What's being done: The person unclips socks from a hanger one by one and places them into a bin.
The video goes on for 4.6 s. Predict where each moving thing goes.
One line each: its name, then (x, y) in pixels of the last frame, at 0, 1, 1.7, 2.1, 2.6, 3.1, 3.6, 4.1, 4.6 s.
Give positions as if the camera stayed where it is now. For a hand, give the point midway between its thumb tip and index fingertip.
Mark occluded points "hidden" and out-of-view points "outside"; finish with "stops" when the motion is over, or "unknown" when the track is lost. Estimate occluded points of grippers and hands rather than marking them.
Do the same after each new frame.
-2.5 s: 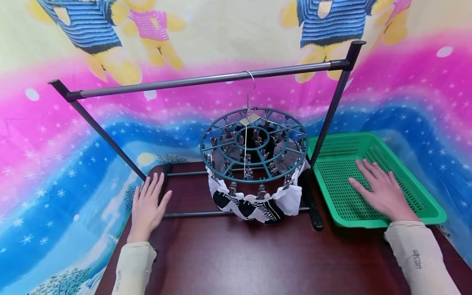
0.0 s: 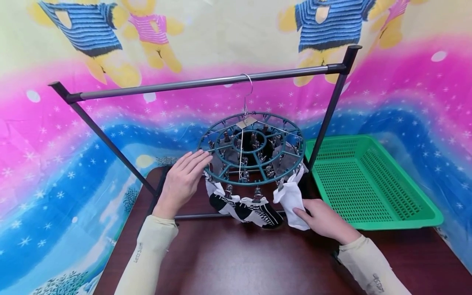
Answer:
white ankle sock: (293, 205) (318, 202) (321, 202) (321, 205) (322, 205) (320, 205) (318, 208) (318, 209) (331, 215)
left hand: (209, 164) (207, 164) (286, 197) (291, 187) (296, 185) (295, 183) stops
right hand: (297, 213) (326, 205) (331, 208) (330, 210) (330, 209) (329, 211) stops

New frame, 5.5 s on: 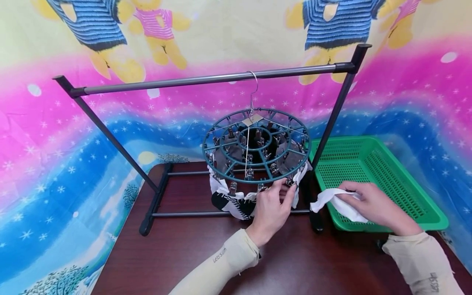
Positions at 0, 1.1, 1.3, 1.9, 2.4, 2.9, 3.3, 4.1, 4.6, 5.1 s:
white ankle sock: (340, 202) (348, 162) (348, 159) (343, 157) (339, 157) (338, 159) (337, 161) (338, 160) (339, 167) (342, 168)
left hand: (295, 184) (292, 207) (273, 201) (236, 177) (232, 177) stops
right hand: (339, 199) (347, 157) (348, 154) (344, 151) (340, 154) (342, 156) (341, 159) (347, 153) (344, 160) (355, 161)

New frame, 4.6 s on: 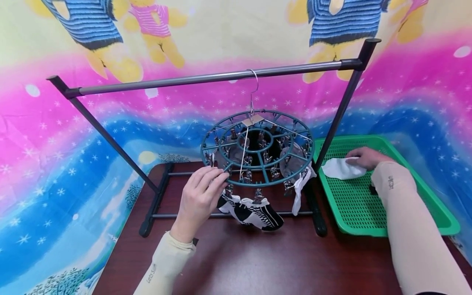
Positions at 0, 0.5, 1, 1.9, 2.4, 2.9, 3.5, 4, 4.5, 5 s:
white ankle sock: (299, 187) (299, 187) (299, 187) (299, 187) (299, 187) (299, 187) (299, 187) (299, 187) (281, 207) (290, 213)
left hand: (229, 179) (229, 178) (229, 178) (229, 178) (229, 177) (225, 176) (217, 171) (211, 166) (210, 165) (243, 191)
right hand: (350, 160) (361, 162) (366, 167) unknown

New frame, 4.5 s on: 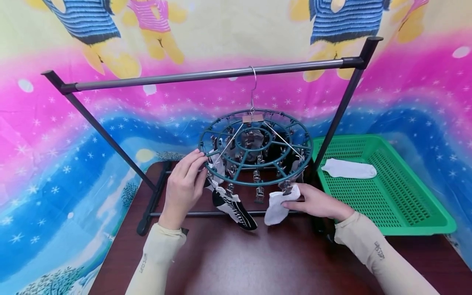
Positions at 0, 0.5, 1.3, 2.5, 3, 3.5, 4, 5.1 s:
white ankle sock: (280, 206) (289, 212) (305, 213) (315, 216) (314, 214) (315, 213) (327, 208) (352, 167)
left hand: (208, 163) (241, 190) (291, 199) (304, 183) (302, 184) (297, 182) (292, 181) (288, 183)
right hand: (284, 202) (288, 211) (305, 219) (316, 222) (317, 222) (318, 223) (330, 218) (351, 170)

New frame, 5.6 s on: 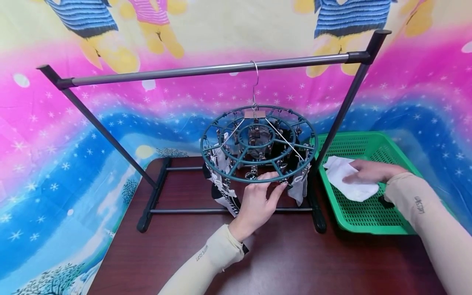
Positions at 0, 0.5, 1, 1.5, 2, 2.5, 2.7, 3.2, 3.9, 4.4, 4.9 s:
left hand: (288, 182) (287, 181) (285, 180) (283, 179) (282, 179) (281, 179) (281, 179) (285, 183) (284, 197) (268, 204) (242, 178)
right hand: (347, 182) (353, 185) (370, 178) (364, 169) (345, 173) (342, 179) (343, 180) (344, 177) (333, 174) (317, 179) (307, 179)

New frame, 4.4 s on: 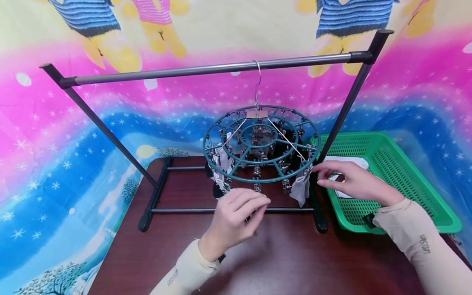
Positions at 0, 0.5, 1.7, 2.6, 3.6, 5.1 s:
gray ankle sock: (299, 188) (299, 188) (302, 200) (295, 218) (291, 211) (298, 211)
left hand: (271, 203) (244, 177) (270, 198) (287, 186) (283, 183) (276, 182)
right hand: (318, 178) (309, 178) (312, 197) (286, 204) (298, 217) (302, 215)

